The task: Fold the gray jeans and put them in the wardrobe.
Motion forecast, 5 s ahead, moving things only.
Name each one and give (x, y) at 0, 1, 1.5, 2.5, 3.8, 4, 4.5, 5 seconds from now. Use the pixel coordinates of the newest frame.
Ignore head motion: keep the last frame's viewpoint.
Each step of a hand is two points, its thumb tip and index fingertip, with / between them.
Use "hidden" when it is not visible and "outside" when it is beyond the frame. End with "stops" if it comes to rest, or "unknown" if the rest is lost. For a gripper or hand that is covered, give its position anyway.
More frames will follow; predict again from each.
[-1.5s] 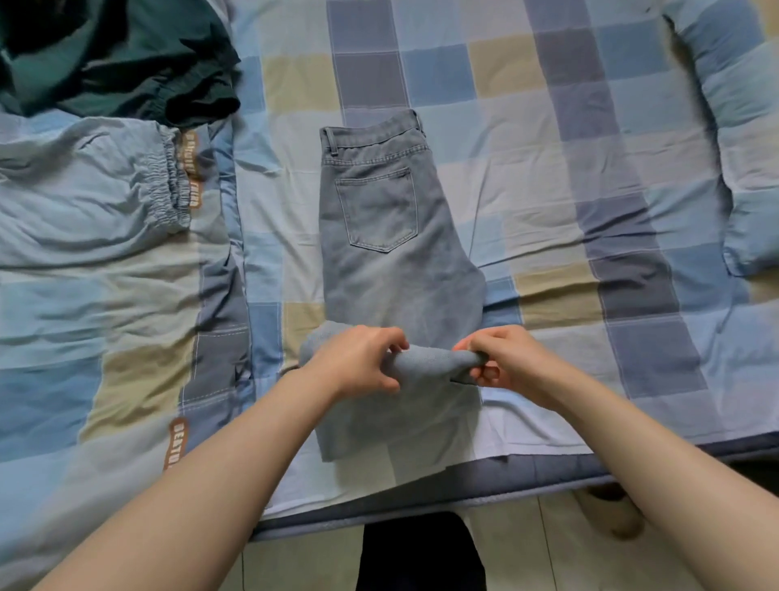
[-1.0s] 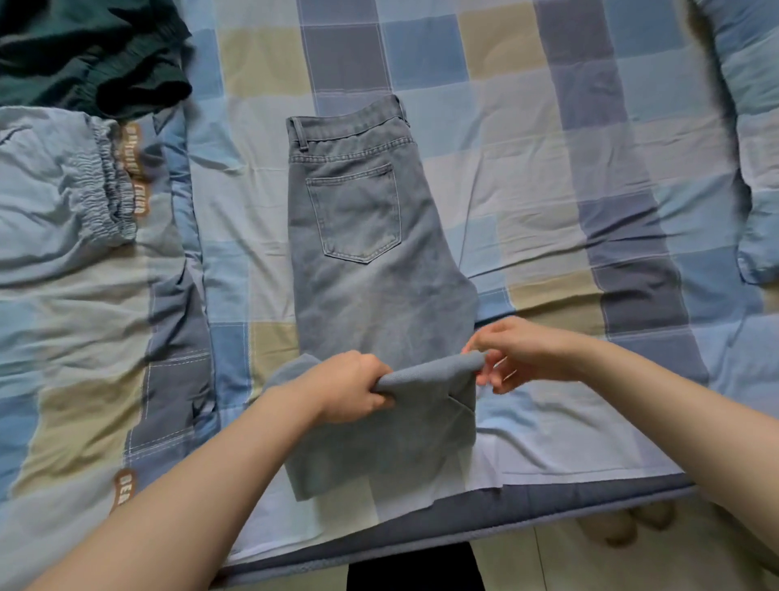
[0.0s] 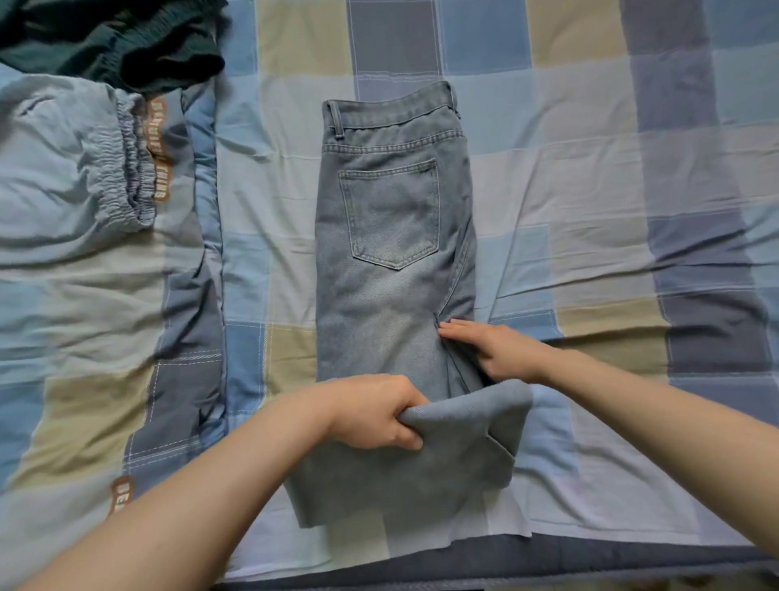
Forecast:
gray denim jeans: (396, 311) (403, 293) (407, 291) (403, 302) (409, 446) (395, 376) (395, 363) (393, 368)
left hand: (423, 441)/(427, 435) (324, 320)/(316, 317) (347, 327)/(325, 316) (327, 382)/(323, 391) (284, 489)/(303, 503) (279, 336)/(297, 361) (322, 399)/(314, 413) (338, 392)/(330, 393)
right hand: (485, 357)/(440, 332) (469, 297)/(460, 282) (471, 315)/(461, 296) (477, 369)/(470, 369) (540, 443)/(539, 451) (574, 253)/(539, 269) (462, 387)/(473, 384) (450, 380)/(446, 385)

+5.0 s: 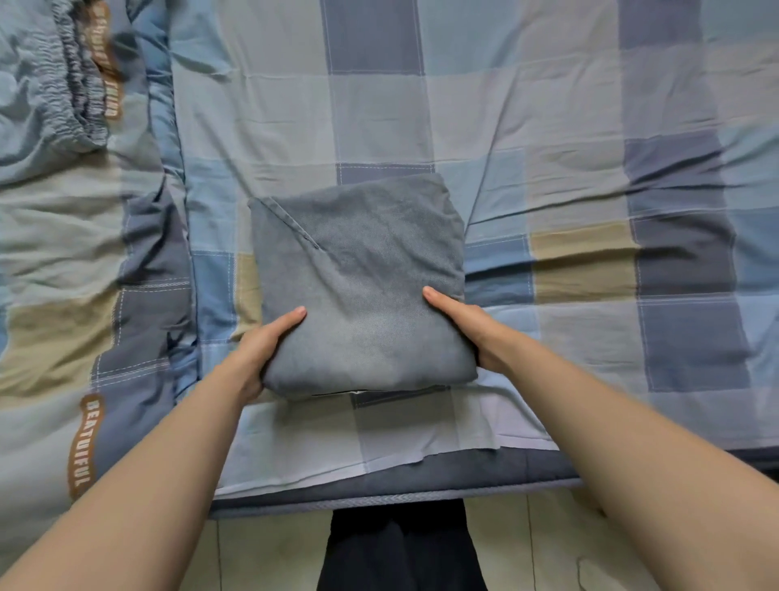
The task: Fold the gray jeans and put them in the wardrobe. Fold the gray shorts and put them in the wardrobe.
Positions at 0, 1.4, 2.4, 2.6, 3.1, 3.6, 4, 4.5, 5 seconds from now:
gray denim jeans: (363, 286) hidden hidden hidden outside outside outside outside hidden

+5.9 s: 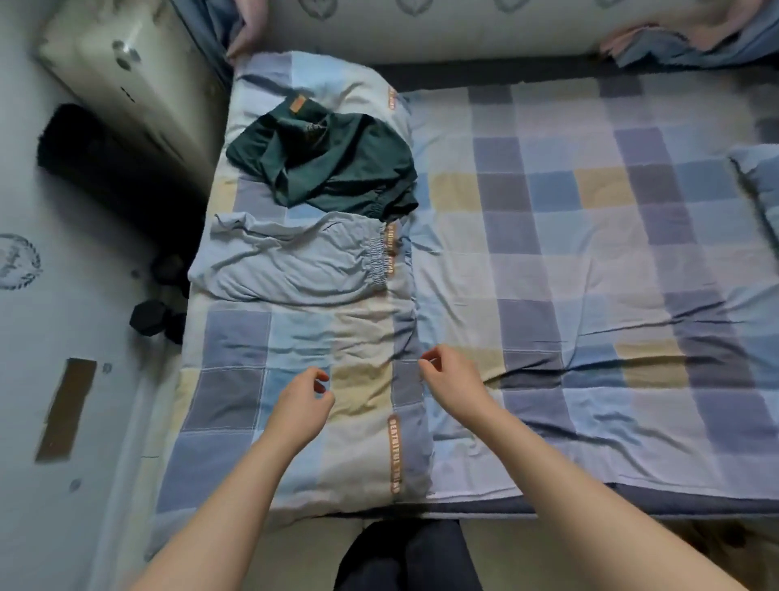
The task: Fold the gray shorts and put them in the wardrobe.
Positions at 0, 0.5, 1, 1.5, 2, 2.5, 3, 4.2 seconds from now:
light gray drawstring shorts: (292, 258) (292, 258) (293, 259) (289, 260) (297, 338) (270, 378) (243, 398) (717, 396)
dark green shorts: (329, 158) (329, 158) (329, 158) (327, 162) (347, 254) stops
left hand: (329, 390)/(329, 380) (363, 311)/(363, 288) (378, 283)/(371, 276) (357, 296)/(347, 299) (324, 389)/(311, 383) (302, 444)/(303, 425) (236, 402)/(242, 386) (482, 336)/(492, 313)
right hand: (421, 360)/(421, 364) (401, 261)/(401, 264) (375, 212)/(392, 203) (377, 218)/(376, 218) (372, 339)/(374, 341) (327, 434)/(337, 433) (308, 320)/(323, 346) outside

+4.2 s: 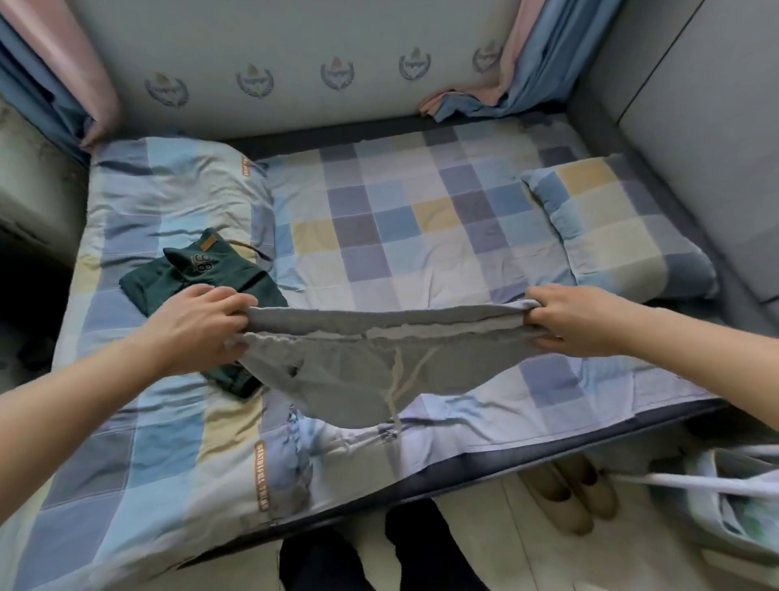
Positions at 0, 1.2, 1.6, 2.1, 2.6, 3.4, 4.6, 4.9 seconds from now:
light gray drawstring shorts: (387, 359) (418, 397) (411, 381) (404, 328) (402, 326) (403, 325) (408, 353) (407, 352)
left hand: (233, 351)/(235, 332) (340, 336)/(333, 340) (339, 307)/(327, 313) (350, 349)/(334, 339) (330, 387)/(328, 381) (318, 393)/(316, 384) (365, 312)/(365, 295) (364, 291)/(359, 287)
right hand: (527, 340)/(536, 326) (511, 320)/(515, 325) (469, 296)/(486, 297) (468, 329)/(481, 329) (479, 381)/(482, 382) (392, 384)/(390, 390) (463, 314)/(483, 317) (458, 306)/(461, 312)

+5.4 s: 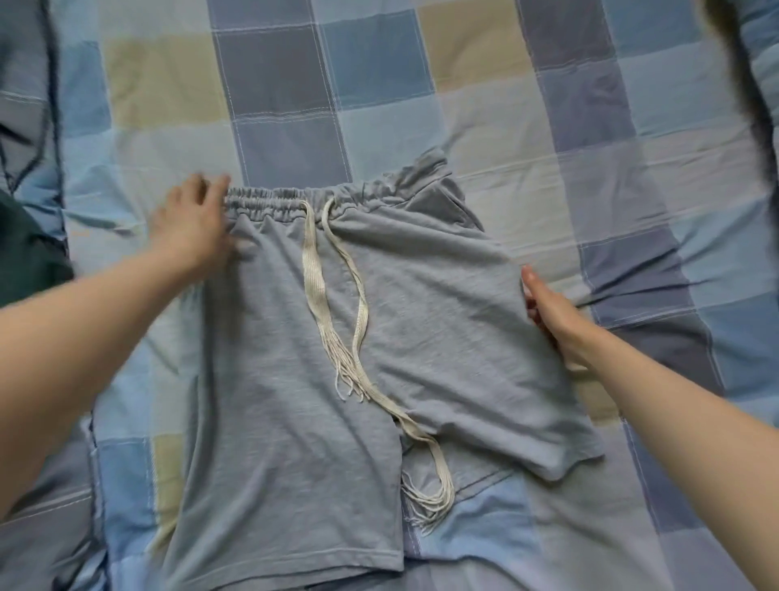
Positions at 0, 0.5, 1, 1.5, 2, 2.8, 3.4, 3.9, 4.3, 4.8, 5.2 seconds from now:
light gray drawstring shorts: (359, 366) (359, 358) (376, 373) (373, 379) (369, 374) (362, 362) (363, 367) (288, 409) (289, 403) (258, 416) (262, 415)
left hand: (230, 236)/(216, 182) (443, 536)/(432, 517) (450, 567)/(441, 576) (386, 557)/(394, 589) (261, 349)/(240, 318) (213, 317)/(178, 312) (219, 533)/(181, 504) (333, 488)/(326, 475) (264, 551)/(257, 559) (220, 590)/outside outside
right hand: (518, 264)/(497, 294) (541, 439)/(538, 431) (604, 467)/(610, 479) (530, 499)/(532, 517) (466, 291)/(472, 285) (460, 195)/(483, 208) (552, 436)/(558, 435) outside/(301, 578) (375, 278)/(326, 225) (214, 236)/(195, 219) (199, 240)/(176, 184)

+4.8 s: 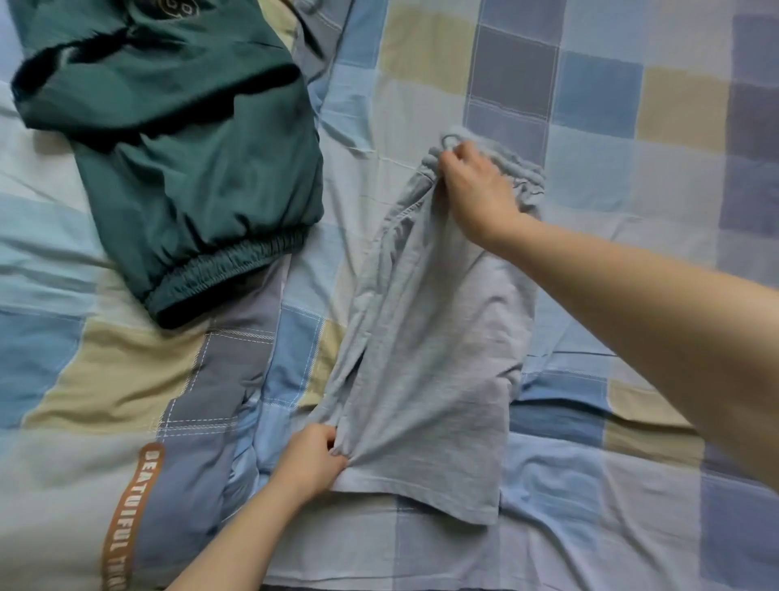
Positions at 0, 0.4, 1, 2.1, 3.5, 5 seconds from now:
light gray drawstring shorts: (432, 335) (426, 337) (407, 310) (427, 390) (443, 326) (438, 396)
left hand: (343, 459)/(335, 463) (310, 446)/(301, 456) (304, 406)/(294, 404) (304, 532)/(294, 548) (340, 303)/(345, 316) (340, 462)/(335, 467)
right hand: (466, 183)/(454, 165) (426, 182)/(428, 133) (405, 142)/(420, 93) (491, 552)/(490, 535) (581, 352)/(558, 363) (533, 511)/(534, 499)

